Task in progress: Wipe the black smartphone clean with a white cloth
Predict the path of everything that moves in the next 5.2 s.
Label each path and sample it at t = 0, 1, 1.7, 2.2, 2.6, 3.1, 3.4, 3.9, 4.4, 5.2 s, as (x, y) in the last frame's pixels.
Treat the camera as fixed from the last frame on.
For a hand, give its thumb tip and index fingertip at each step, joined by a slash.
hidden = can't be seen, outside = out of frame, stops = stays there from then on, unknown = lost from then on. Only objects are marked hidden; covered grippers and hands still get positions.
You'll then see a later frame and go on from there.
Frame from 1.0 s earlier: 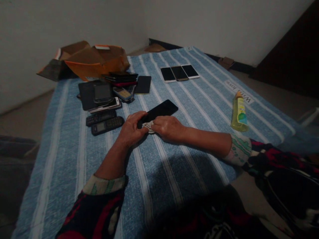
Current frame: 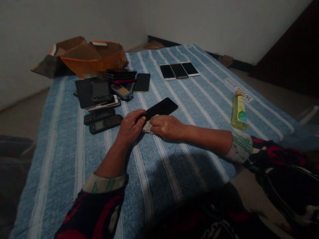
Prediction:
white cloth: (148, 127) (144, 130) (143, 131) (144, 112) (158, 103) (153, 110) (163, 111) (158, 117) (154, 121) (166, 113)
black smartphone: (159, 110) (157, 111) (157, 113) (156, 115) (157, 115) (155, 116) stops
left hand: (143, 118)/(148, 115) (140, 115)/(143, 113) (140, 116)/(144, 114) (144, 119)/(142, 113) (151, 131)/(143, 114) (150, 131)/(143, 115) (150, 131)/(144, 118) (150, 130)/(145, 118) (149, 135)/(144, 115) (148, 134)/(144, 115)
right hand: (152, 131)/(153, 132) (148, 132)/(150, 134) (144, 132)/(140, 131) (151, 113)/(151, 116) (166, 105)/(164, 107) (159, 112)/(157, 113) (170, 114)/(167, 115) (165, 119)/(163, 122) (161, 124)/(158, 125) (174, 114)/(169, 117)

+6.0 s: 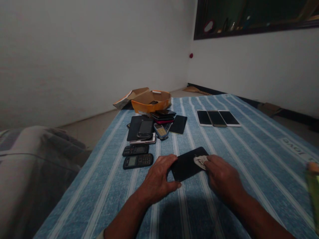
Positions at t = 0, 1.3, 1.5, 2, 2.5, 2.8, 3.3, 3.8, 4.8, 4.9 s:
white cloth: (201, 161) (176, 161) (181, 157) (189, 154) (185, 155) (178, 161) (174, 161) (175, 158) (179, 153) (180, 152)
left hand: (178, 184)/(179, 159) (176, 181)/(177, 157) (177, 183)/(177, 158) (177, 184)/(176, 157) (177, 184)/(177, 158) (177, 183)/(177, 158) (175, 183)/(174, 153) stops
right hand: (210, 167)/(203, 167) (183, 164)/(177, 162) (188, 161)/(182, 159) (197, 159)/(191, 160) (195, 160)/(187, 158) (187, 165)/(179, 163) (182, 165)/(176, 163) (166, 171)/(160, 164) (185, 155)/(182, 158) (187, 154)/(184, 157)

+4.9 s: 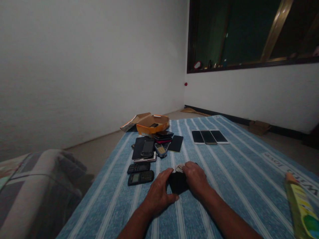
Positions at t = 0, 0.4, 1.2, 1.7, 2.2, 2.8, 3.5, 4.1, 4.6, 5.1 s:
white cloth: (179, 169) (179, 168) (187, 164) (187, 163) (189, 164) (190, 165) (191, 166) (196, 171) stops
right hand: (185, 170)/(183, 174) (185, 171)/(182, 173) (194, 168)/(189, 169) (195, 168)/(189, 167) (196, 171)/(192, 171) (197, 173)/(193, 173) (198, 173)/(195, 174) (205, 181)/(200, 183) (203, 183)/(198, 184) (202, 184)/(198, 185)

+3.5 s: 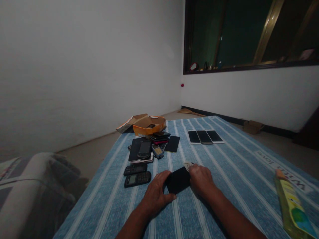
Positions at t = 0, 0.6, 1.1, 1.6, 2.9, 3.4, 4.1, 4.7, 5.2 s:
white cloth: (187, 166) (192, 171) (191, 173) (192, 173) (192, 172) (180, 181) (174, 185) (167, 187) (191, 170)
right hand: (194, 173)/(191, 174) (201, 180)/(197, 183) (199, 183)/(194, 184) (198, 184)/(194, 185) (200, 181)/(196, 183) (186, 193)/(182, 193) (180, 197)/(175, 198) (176, 198)/(169, 196) (198, 177)/(193, 176)

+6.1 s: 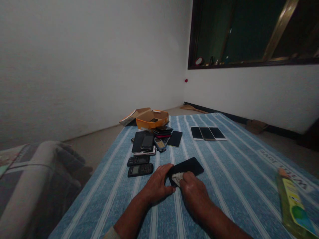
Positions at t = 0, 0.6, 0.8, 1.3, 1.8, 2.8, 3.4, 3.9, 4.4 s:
white cloth: (177, 178) (177, 176) (182, 171) (186, 163) (184, 160) (187, 157) (179, 161) (171, 165) (171, 169)
right hand: (185, 184)/(180, 187) (183, 182)/(180, 183) (189, 177)/(185, 179) (190, 169)/(186, 170) (190, 165)/(185, 166) (194, 163)/(189, 162) (186, 166)/(181, 166) (175, 171)/(170, 169) (175, 170)/(170, 170)

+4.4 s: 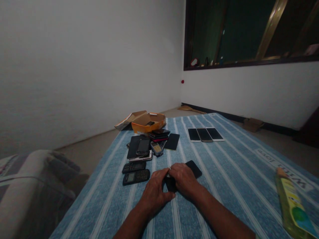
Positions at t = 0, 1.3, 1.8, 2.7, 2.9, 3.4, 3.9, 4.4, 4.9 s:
white cloth: (168, 174) (168, 171) (167, 172) (172, 170) (167, 172) (181, 164) (169, 171) (170, 172) (174, 170)
right hand: (173, 175)/(168, 176) (171, 176)/(168, 176) (169, 177)/(165, 175) (180, 172)/(174, 174) (170, 175)/(167, 176) (191, 168)/(183, 169) (173, 174)/(170, 176) (174, 174)/(171, 176) (183, 171)/(177, 174)

